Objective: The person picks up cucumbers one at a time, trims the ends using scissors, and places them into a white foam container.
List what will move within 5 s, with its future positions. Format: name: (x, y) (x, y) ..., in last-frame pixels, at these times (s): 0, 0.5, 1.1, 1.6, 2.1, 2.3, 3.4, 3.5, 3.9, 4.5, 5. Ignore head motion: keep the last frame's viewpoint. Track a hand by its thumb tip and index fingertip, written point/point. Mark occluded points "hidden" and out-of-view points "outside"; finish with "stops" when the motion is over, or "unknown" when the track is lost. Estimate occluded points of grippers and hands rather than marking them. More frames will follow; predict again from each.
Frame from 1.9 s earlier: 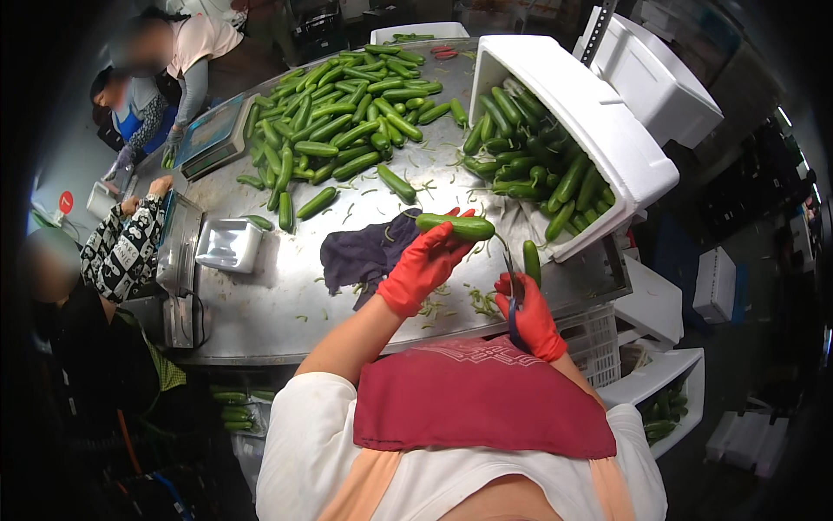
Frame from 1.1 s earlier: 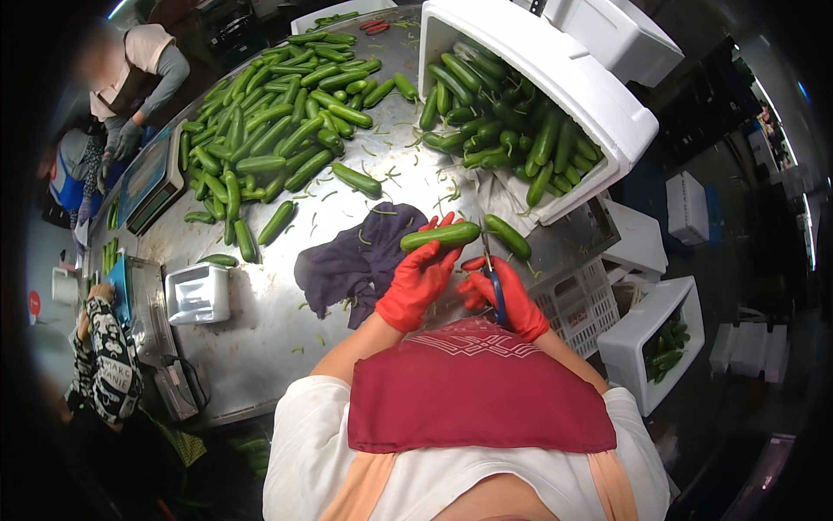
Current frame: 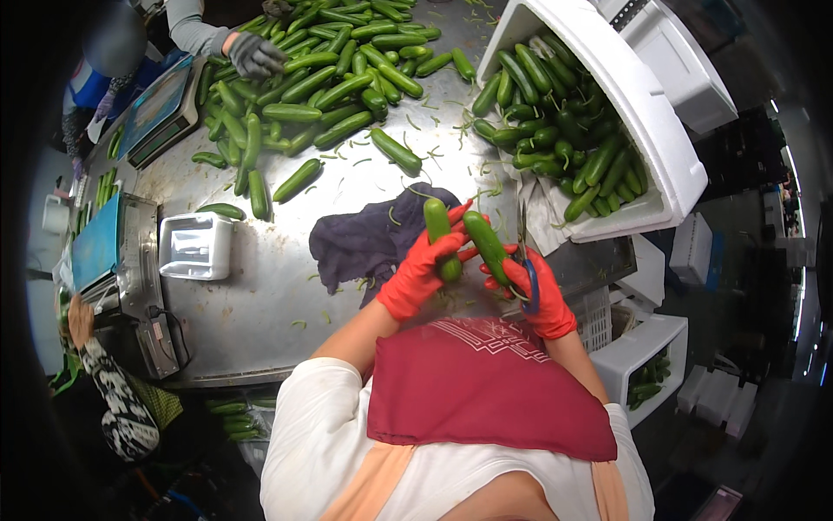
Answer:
blue-handled scissors: (526, 260) (521, 280) (639, 350) (505, 276) (511, 272) (518, 265) (520, 260) (523, 259) (518, 242) (516, 233) (488, 255)
green cucumber: (442, 240) (446, 231) (428, 225) (428, 193) (430, 33) hidden hidden hidden hidden hidden hidden
green cucumber: (488, 247) (486, 267) hidden hidden hidden hidden hidden hidden hidden hidden hidden
long-stemmed cucumber: hidden hidden hidden hidden hidden hidden (482, 68) (485, 87) (460, 137) (448, 174) (424, 191)
dark green cucumber: hidden hidden hidden hidden hidden hidden (497, 66) (503, 80) (482, 132) (485, 191) (463, 225)
left hand: (458, 238)/(472, 207) (468, 251)/(473, 221) (433, 209)/(452, 216) (414, 170)/(438, 170) (414, 34)/(428, 30) (519, 86)/(521, 82) (496, 64)/(491, 53) (488, 66)/(495, 64) (474, 131)/(479, 103) (457, 162)/(476, 147) (441, 189)/(447, 173)
right hand: (511, 256)/(497, 251) (505, 286)/(498, 272) (638, 338)/(632, 333) (490, 278)/(496, 257) (496, 271)/(494, 257) (503, 263)/(502, 251) (499, 260)/(500, 244) (503, 258)/(508, 240) (500, 239)/(513, 216) (491, 233)/(503, 212) (473, 262)/(487, 237)

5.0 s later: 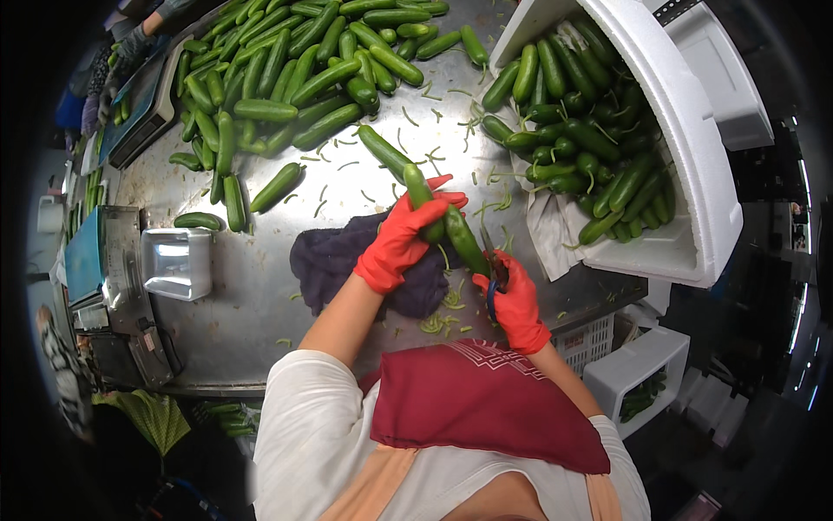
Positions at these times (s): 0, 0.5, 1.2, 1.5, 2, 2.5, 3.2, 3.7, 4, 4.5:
blue-handled scissors: (492, 274) (518, 249) (521, 264) stops
long-stemmed cucumber: (423, 203) (430, 210) (466, 228) (461, 232) (467, 255) (468, 267) (447, 227) (450, 231) (472, 160) (519, 80)
dark green cucumber: (466, 242) (463, 250) (506, 277) (509, 285) (516, 296) (519, 294) (470, 238) (471, 239) (500, 167) (543, 84)
cucumber with white moldy end: hidden hidden hidden hidden hidden hidden (572, 46) (572, 46) (571, 44) (527, 45)
left hand: (443, 204)/(451, 181) (453, 222)/(462, 190) (489, 241)/(501, 206) (486, 241)/(490, 210) (460, 226)/(493, 228) (480, 245)/(502, 259) (460, 213)/(479, 194) (464, 216)/(483, 203) (485, 139)/(516, 129) (526, 59)/(551, 59)
right hand: (474, 281)/(492, 253) (510, 265)/(527, 233) (498, 261)/(482, 264) (511, 261)/(482, 273) (535, 266)/(489, 275) (522, 276)/(492, 273) (553, 151)/(554, 132) (602, 87)/(623, 84) (596, 83)/(616, 86) (579, 81)/(590, 82)

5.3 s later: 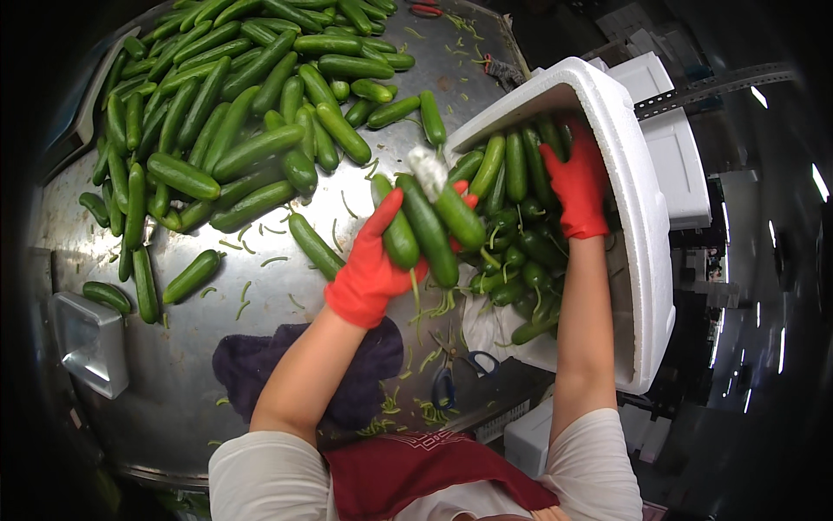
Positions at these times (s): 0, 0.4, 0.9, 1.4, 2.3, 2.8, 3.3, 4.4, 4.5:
long-stemmed cucumber: (394, 223) (347, 302) (352, 300) (352, 300) (320, 344) (321, 343) hidden (322, 345) (321, 345)
dark green cucumber: (427, 231) (377, 313) (380, 311) (380, 311) (347, 353) (351, 354) hidden (350, 355) (349, 352)
cucumber with white moldy end: (448, 201) (394, 299) (391, 299) (397, 302) (364, 345) (365, 345) hidden (375, 346) (372, 344)
green cucumber: hidden (505, 150) (513, 158) (512, 159) (399, 283) (396, 280) (397, 282) (402, 291) (404, 292)
green cucumber: hidden hidden (494, 165) (463, 217) (398, 324) stops
left hand: (393, 186)/(456, 188) (344, 283)/(397, 267) (359, 288)/(395, 264) (360, 285)/(395, 265) (316, 327)/(355, 294) (321, 330)/(359, 297) unknown
right hand: (545, 143)/(565, 122) (495, 170)/(522, 137) (497, 183)/(533, 143) (498, 182)/(518, 164) (403, 300)/(409, 275) (400, 294)/(401, 264) (402, 291)/(402, 263) (398, 302)/(413, 257) (398, 305)/(413, 259)

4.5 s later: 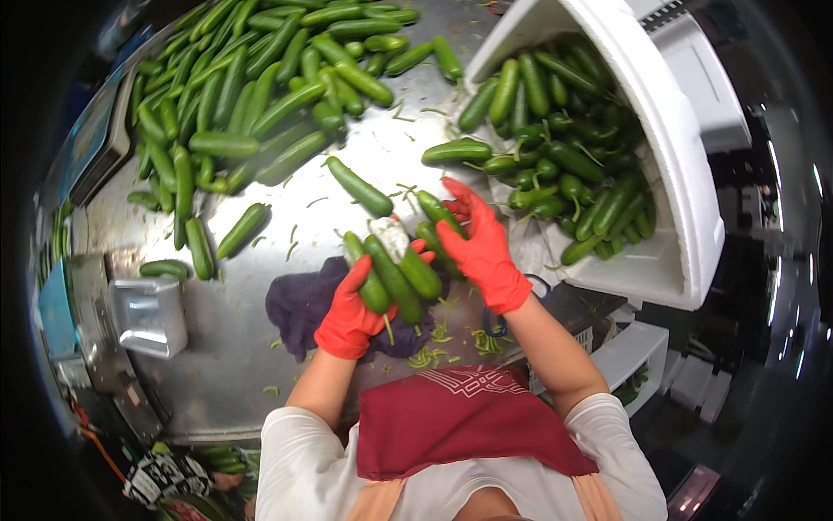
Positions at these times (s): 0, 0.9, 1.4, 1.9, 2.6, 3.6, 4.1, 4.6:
cucumber with white moldy end: (410, 260) (416, 265) (418, 265) (410, 258) (403, 253) (403, 316) (431, 315) (429, 318)
green cucumber: (442, 216) (388, 282) (394, 284) (385, 278) (379, 275) (379, 333) (404, 331) (401, 333)
green cucumber: (457, 152) (448, 153) (452, 203) (488, 253) (490, 245) (454, 228) (532, 317) (535, 338)
left hand: (363, 257)/(404, 233) (362, 260)/(412, 242) (365, 263)/(411, 237) (354, 256)/(411, 237) (346, 250)/(399, 232) (344, 311)/(397, 270) (372, 299)/(429, 270) (376, 305)/(426, 274)
right hand: (438, 230)/(447, 183) (455, 164)/(452, 129) (439, 218)/(431, 192) (492, 247)/(462, 223) (478, 255)/(483, 222) (453, 231)/(452, 213) (554, 303)/(516, 285) (547, 321)/(509, 318)

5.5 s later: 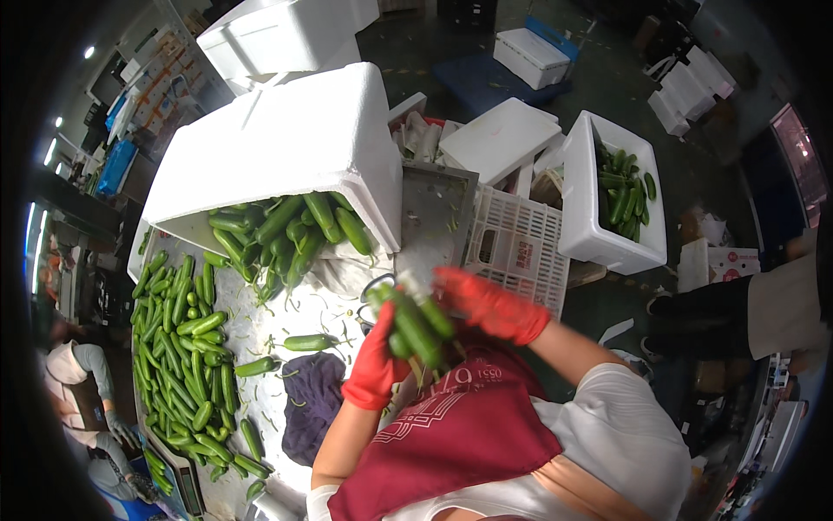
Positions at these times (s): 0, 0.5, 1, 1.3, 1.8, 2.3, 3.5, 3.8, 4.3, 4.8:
blue-handled scissors: (371, 294) (371, 294) (371, 294) (371, 294) (371, 294) (371, 294) (394, 307) (395, 276) (352, 320) (361, 330)
cucumber with white moldy end: (429, 309) (489, 158) hidden hidden hidden hidden hidden hidden hidden hidden
green cucumber: (414, 327) (472, 158) hidden hidden hidden hidden hidden hidden hidden hidden
pair of green cucumbers: hidden hidden hidden hidden hidden (278, 281) (293, 265) (291, 308) (326, 364) (326, 363)
left hand: (385, 309)/(406, 291) (493, 239)/(460, 175) (325, 388)/(328, 369) (289, 386)/(294, 369) (251, 345)/(256, 329) (235, 393)/(239, 378) (305, 252)/(295, 261) (296, 320)/(282, 311) (317, 372)/(303, 337) (325, 363)/(340, 344)
right hand: (472, 281)/(446, 271) (500, 149)/(463, 145) (383, 311)/(379, 313) (320, 350)/(297, 333) (326, 345)/(317, 339) (342, 353)/(330, 340) (406, 323)/(391, 295) (388, 302)/(380, 282) (344, 334)/(339, 330) (360, 350)/(348, 331)

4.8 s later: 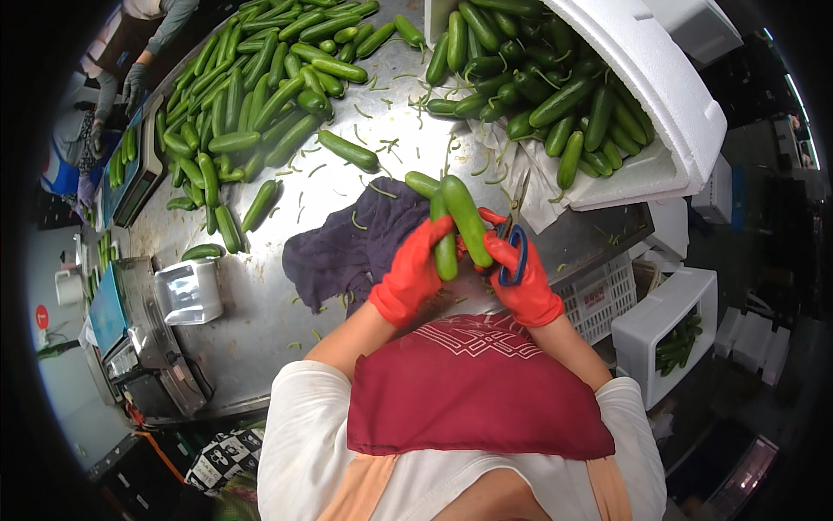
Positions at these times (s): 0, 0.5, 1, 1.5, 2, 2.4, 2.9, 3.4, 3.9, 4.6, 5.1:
blue-handled scissors: (510, 234) (494, 270) (511, 273) (516, 278) (511, 244) (487, 242) (470, 235) (396, 258) (405, 213) (409, 223) (433, 265)
pair of green cucumbers: (456, 227) (442, 234) (441, 254) (460, 264) (390, 184) (300, 140) (296, 113) (306, 134) (355, 187) (355, 202) (211, 86)
left hand: (444, 221)/(467, 219) (444, 232)/(467, 213) (446, 283)/(471, 238) (463, 300)/(478, 268) (378, 161)/(423, 153) (289, 123)/(317, 110) (260, 99)/(315, 73) (268, 121)/(317, 88) (339, 194)/(371, 171) (312, 188)/(361, 159) (193, 89)/(223, 70)
right hand: (492, 248)/(486, 218) (473, 279)/(473, 234) (499, 288)/(488, 268) (503, 290)/(499, 274) (500, 246)/(485, 241) (473, 246)/(464, 239) (456, 244)/(448, 230) (417, 265)/(405, 239) (398, 214)/(391, 182) (407, 232)/(402, 196) (424, 274)/(416, 239)

